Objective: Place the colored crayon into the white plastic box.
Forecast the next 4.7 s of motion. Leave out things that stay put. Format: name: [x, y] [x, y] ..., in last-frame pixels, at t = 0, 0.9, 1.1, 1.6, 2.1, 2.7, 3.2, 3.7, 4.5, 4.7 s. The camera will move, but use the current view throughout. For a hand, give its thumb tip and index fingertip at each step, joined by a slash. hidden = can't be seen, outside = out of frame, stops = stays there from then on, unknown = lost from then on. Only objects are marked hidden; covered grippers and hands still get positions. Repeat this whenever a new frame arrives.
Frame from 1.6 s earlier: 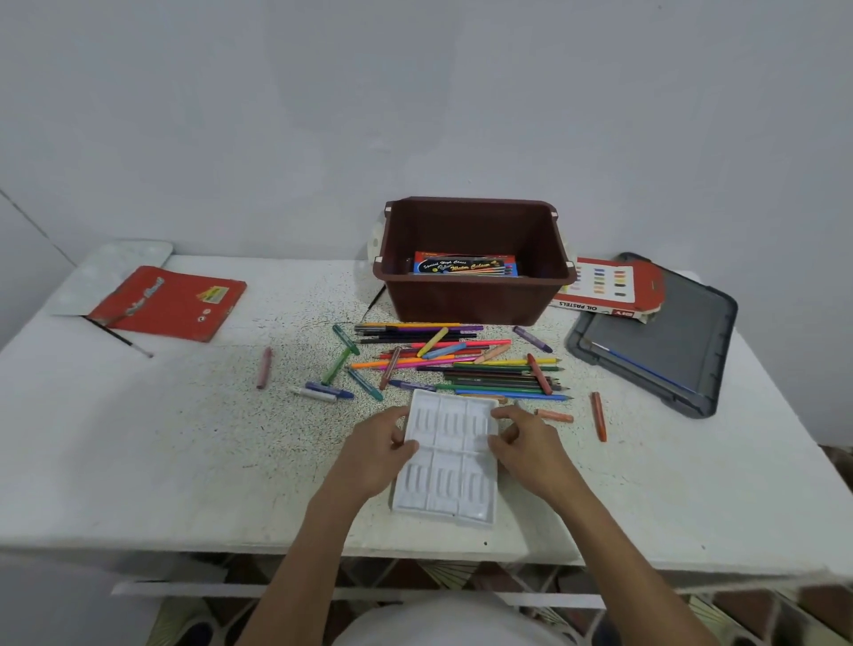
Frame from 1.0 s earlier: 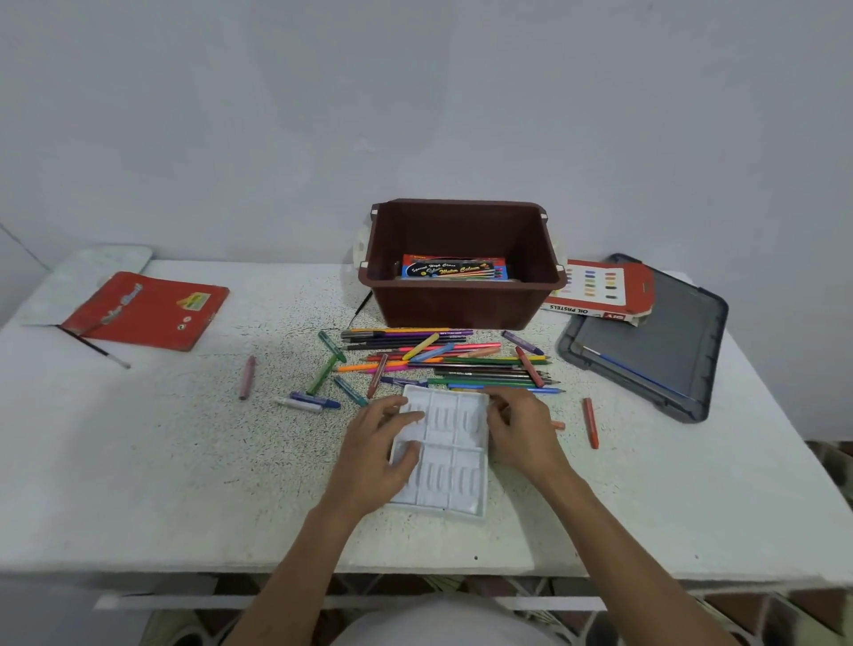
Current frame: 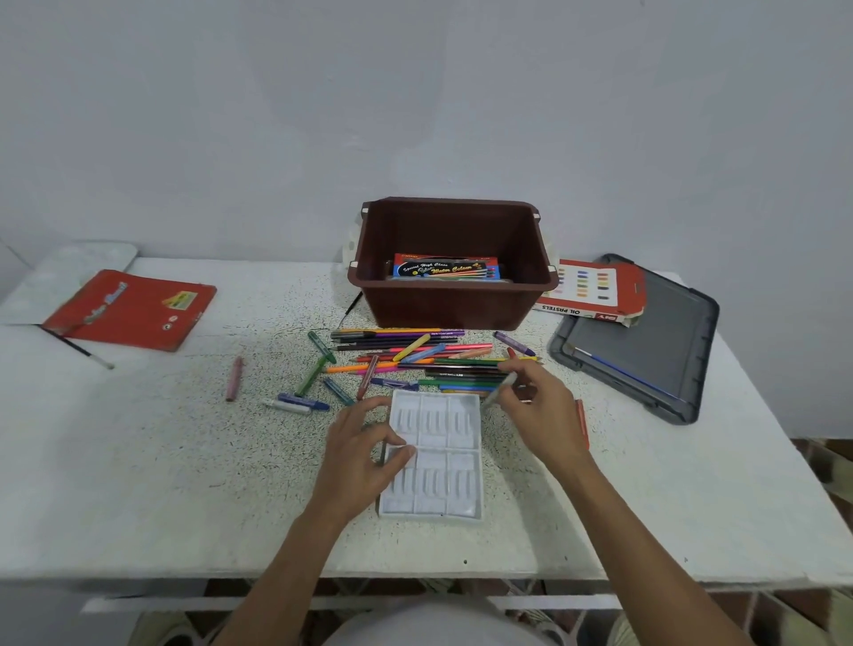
gray crayon: [498, 390] [474, 415] stops
ochre crayon: [469, 394] [469, 394] [469, 394] [469, 394] [476, 385] [483, 374] [464, 408] [463, 411] stops
left hand: [412, 447]/[397, 450] [413, 450]/[399, 452] [413, 449]/[401, 448] [412, 447]/[401, 422] [412, 446]/[400, 411] stops
right hand: [504, 380]/[500, 363] [475, 434]/[469, 425] [473, 434]/[466, 427] [506, 404]/[494, 388] [488, 400]/[483, 390] [494, 391]/[493, 384] [468, 418]/[468, 424] [467, 421]/[461, 413] [581, 406]/[578, 394] [571, 402]/[568, 379]

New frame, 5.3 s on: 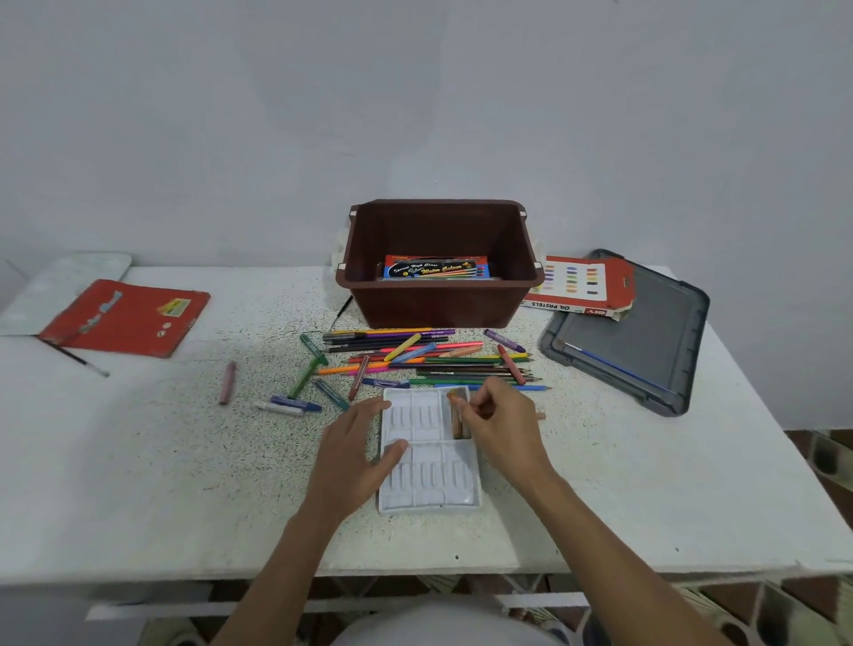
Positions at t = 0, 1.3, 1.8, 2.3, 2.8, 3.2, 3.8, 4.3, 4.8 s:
red crayon: [510, 365] hidden hidden [436, 400] [430, 402] stops
orange crayon: [540, 416] [540, 416] [540, 416] [540, 416] [540, 416] [540, 416] [513, 414] [490, 398] [424, 401]
right hand: [459, 399]/[475, 411] [497, 372]/[492, 360] [511, 356]/[502, 339] [439, 404]/[435, 374] [432, 409]/[439, 367] [430, 407]/[466, 363] [521, 409]/[517, 386] [489, 404]/[489, 404] [426, 403]/[422, 395]

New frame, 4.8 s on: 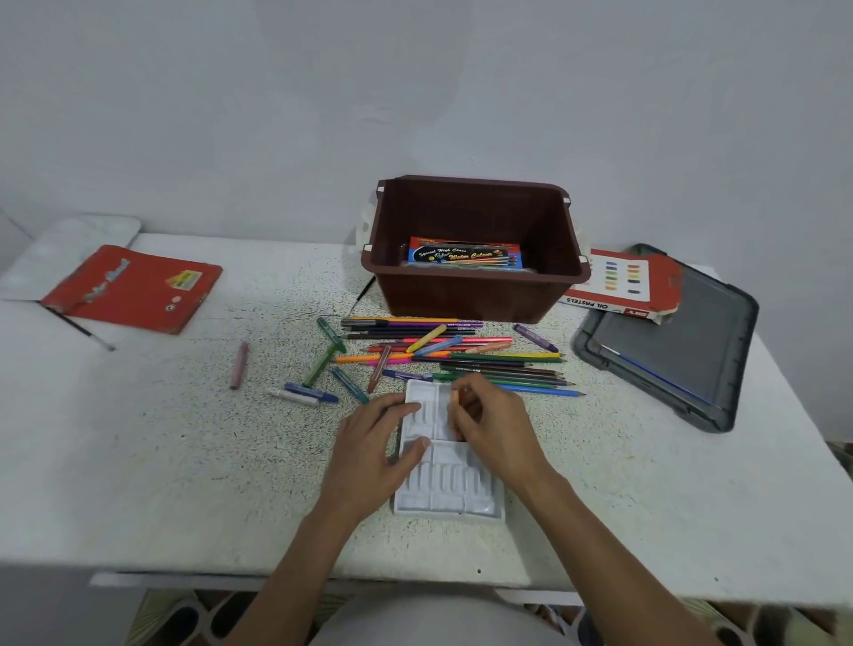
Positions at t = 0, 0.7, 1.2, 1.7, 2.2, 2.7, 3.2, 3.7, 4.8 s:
peach crayon: [489, 348] [489, 348] [489, 348] [476, 350] [461, 348] [442, 406] [441, 410] [440, 413] [439, 418]
right hand: [453, 403]/[449, 394] [448, 405]/[464, 373] [496, 353]/[490, 336] [488, 372]/[489, 342] [461, 351]/[456, 335] [443, 396]/[439, 374] [435, 402]/[449, 355] [441, 398]/[470, 354] [526, 334]/[528, 329]

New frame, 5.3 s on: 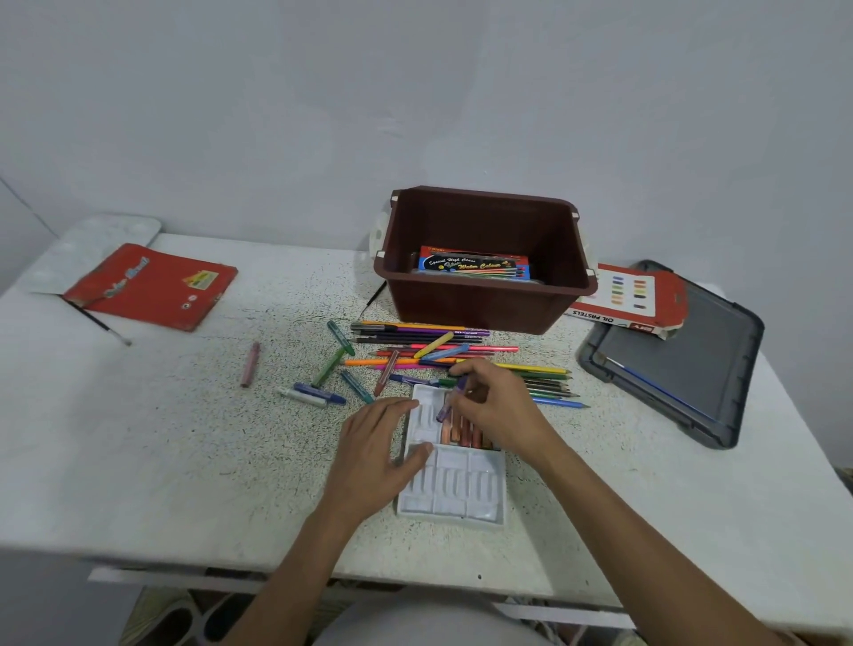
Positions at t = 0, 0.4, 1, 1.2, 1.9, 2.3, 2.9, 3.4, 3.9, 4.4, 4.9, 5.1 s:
purple crayon: [452, 398] [439, 417] [435, 414] [431, 420] [431, 403] [430, 420] stops
light blue crayon: [446, 352] [446, 352] [446, 352] [446, 352] [446, 352] [446, 352] [433, 359] [445, 348] [423, 412] stops
right hand: [451, 391]/[448, 372] [430, 423]/[422, 396] [431, 422]/[430, 387] [429, 421]/[432, 401] [432, 419]/[435, 430] [457, 363]/[446, 356] [446, 353]/[445, 348] [445, 356]/[445, 353] [426, 405]/[425, 384] [430, 412]/[424, 400] [428, 412]/[428, 416] [430, 397]/[432, 404]

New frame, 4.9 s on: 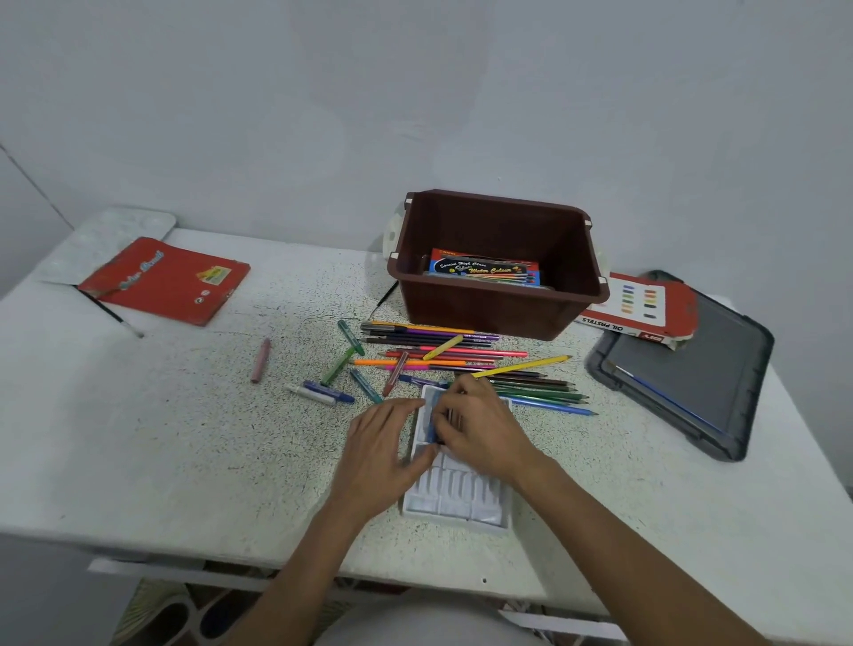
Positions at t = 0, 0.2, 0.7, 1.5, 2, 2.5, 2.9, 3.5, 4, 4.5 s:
yellow crayon: [443, 348] [443, 348] [436, 351] [446, 345] [429, 405] [425, 412] stops
left hand: [434, 442]/[423, 400] [434, 442]/[424, 400] [434, 442]/[423, 400] [431, 444]/[423, 400] [432, 444]/[416, 385] [431, 445]/[415, 388] [432, 445]/[417, 386] [420, 435]/[418, 395] [393, 392]/[388, 372] [397, 374]/[392, 361]
right hand: [436, 414]/[436, 418] [438, 399]/[440, 406] [451, 352]/[439, 334] [444, 351]/[442, 337] [428, 396]/[426, 376] [419, 408]/[439, 361] [419, 407]/[458, 353] [477, 453]/[483, 417] [490, 451]/[493, 419] [493, 449]/[494, 418]

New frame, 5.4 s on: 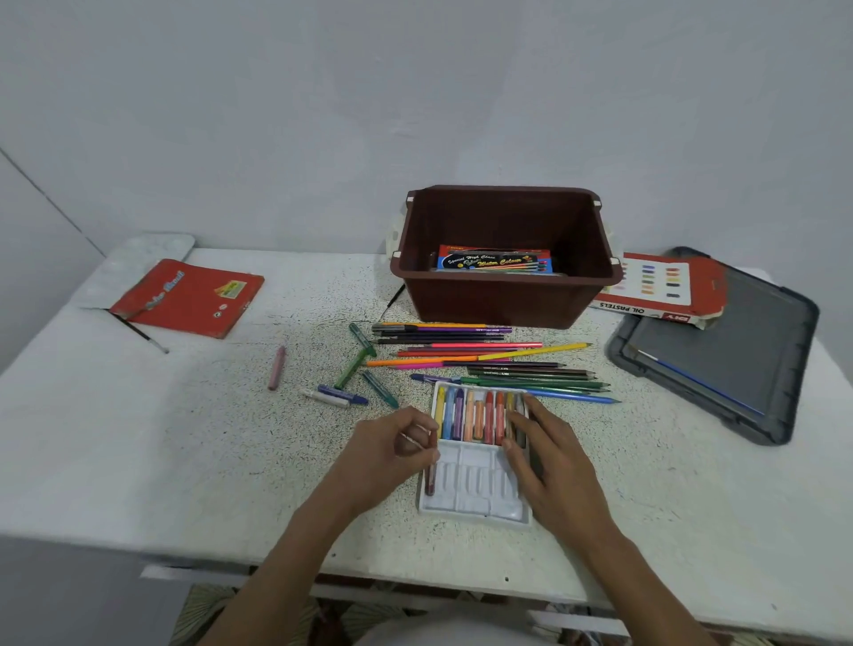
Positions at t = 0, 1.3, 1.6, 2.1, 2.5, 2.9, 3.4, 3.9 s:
teal crayon: [380, 389] [380, 389] [380, 389] [383, 393] [395, 381] [426, 374] [445, 452] [443, 475]
left hand: [434, 455]/[437, 433] [433, 471]/[437, 426] [436, 472]/[433, 429] [376, 389]/[395, 372] [396, 382]/[399, 372] [427, 382]/[436, 348] [453, 449]/[459, 416] [453, 480]/[452, 434]

